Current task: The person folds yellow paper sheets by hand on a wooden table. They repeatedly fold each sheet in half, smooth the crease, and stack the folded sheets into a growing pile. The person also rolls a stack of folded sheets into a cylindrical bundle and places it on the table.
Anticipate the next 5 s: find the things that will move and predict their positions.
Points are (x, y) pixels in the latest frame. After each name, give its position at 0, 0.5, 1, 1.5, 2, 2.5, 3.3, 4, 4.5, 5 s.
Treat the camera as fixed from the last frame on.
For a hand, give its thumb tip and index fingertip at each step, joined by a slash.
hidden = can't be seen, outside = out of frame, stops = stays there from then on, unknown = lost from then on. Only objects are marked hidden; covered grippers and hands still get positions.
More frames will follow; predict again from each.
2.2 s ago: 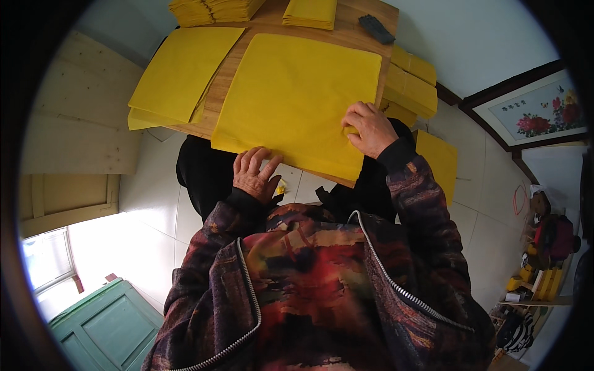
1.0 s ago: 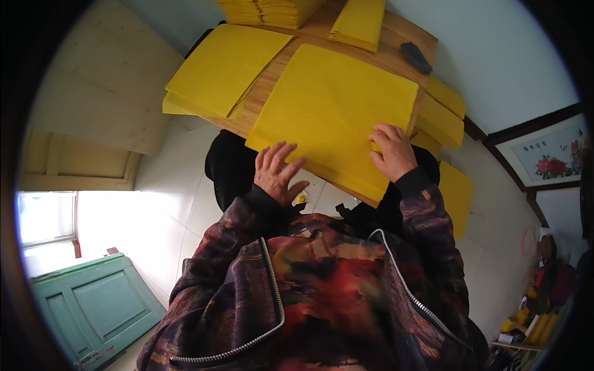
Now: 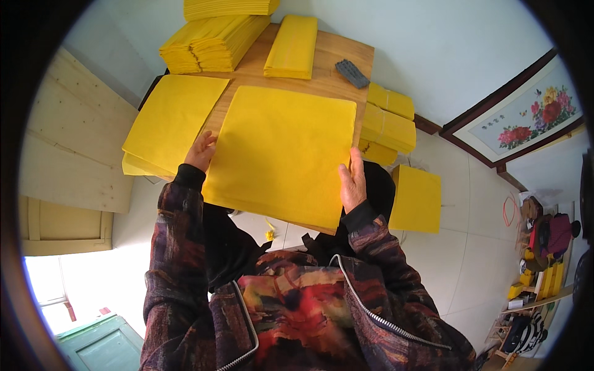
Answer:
left hand: (213, 145)/(209, 131) (221, 147)/(217, 132) (223, 152)/(218, 133) (222, 152)/(216, 133) (224, 152)/(218, 133) (224, 152)/(220, 134) (233, 153)/(237, 136) (277, 202)/(272, 172) (252, 210)/(247, 172) (223, 202)/(234, 176)
right hand: (342, 165)/(352, 148) (344, 163)/(354, 146) (327, 158)/(327, 149) (284, 154)/(279, 141) (297, 139)/(302, 127) (278, 140)/(278, 123) (310, 163)/(308, 146) (313, 195)/(309, 174) (315, 198)/(317, 176) (322, 223)/(328, 196)

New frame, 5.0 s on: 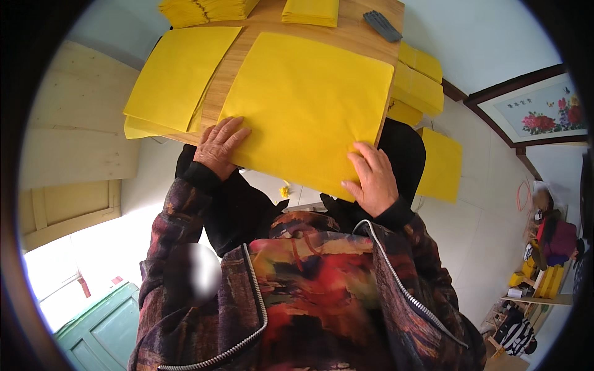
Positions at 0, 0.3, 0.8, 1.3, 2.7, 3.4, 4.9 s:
yellow paper sheets: (307, 109) (308, 110) (303, 114) (304, 107) (310, 94) (312, 96) (308, 90)
left hand: (236, 159)/(248, 130) (231, 157)/(240, 137) (226, 158)/(229, 149) (222, 130)/(225, 124) (232, 102)/(230, 77) (234, 104)/(230, 81) (240, 100)/(234, 84)
right hand: (345, 184)/(353, 154) (343, 208)/(351, 161) (357, 192)/(352, 164) (363, 173)/(358, 161) (376, 135)/(381, 142) (375, 139)/(378, 136) (365, 137)/(375, 128)

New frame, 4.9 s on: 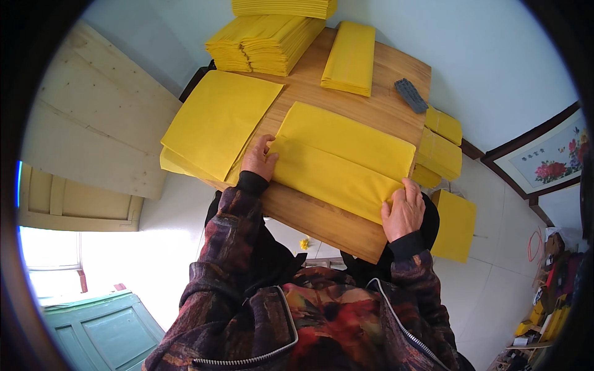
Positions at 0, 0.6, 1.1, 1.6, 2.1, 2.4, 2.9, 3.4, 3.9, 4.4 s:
yellow paper sheets: (340, 158) (341, 159) (339, 159) (340, 161) (342, 161) (342, 160) (343, 160) (342, 159) (346, 158) (343, 179)
left hand: (276, 156)/(272, 140) (272, 153)/(267, 142) (350, 200)/(351, 170) (288, 176)/(280, 149) unknown
right hand: (387, 205)/(397, 198) (371, 212)/(382, 187) (366, 218)/(382, 186) (297, 208)/(310, 173) (355, 218)/(383, 189) (380, 211)/(407, 191) (383, 210)/(402, 191) (345, 201)/(354, 174) (379, 209)/(402, 186) (404, 187)/(412, 172)

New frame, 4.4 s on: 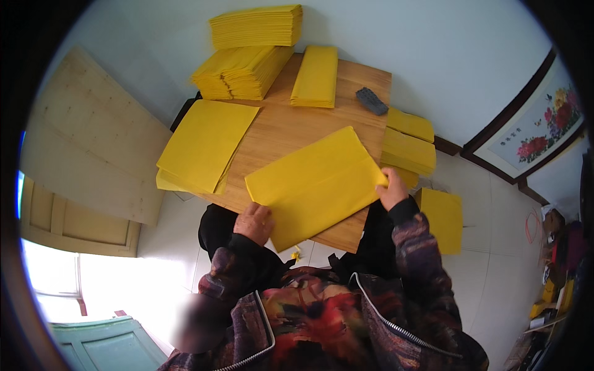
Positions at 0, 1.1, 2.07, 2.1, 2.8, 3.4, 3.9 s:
yellow paper sheets: (317, 184) (311, 191) (314, 195) stops
left hand: (271, 221)/(268, 211) (287, 214)/(280, 197) (249, 189)/(249, 174) (251, 184)/(250, 170) (250, 219)/(255, 188) (249, 219)/(256, 203) (250, 212)/(252, 206)
right hand: (377, 185)/(383, 170) (368, 189)/(374, 166) (376, 204)/(379, 184) (374, 204)/(377, 184) (380, 225)/(372, 204) (373, 230)/(366, 216) (372, 224)/(368, 218)

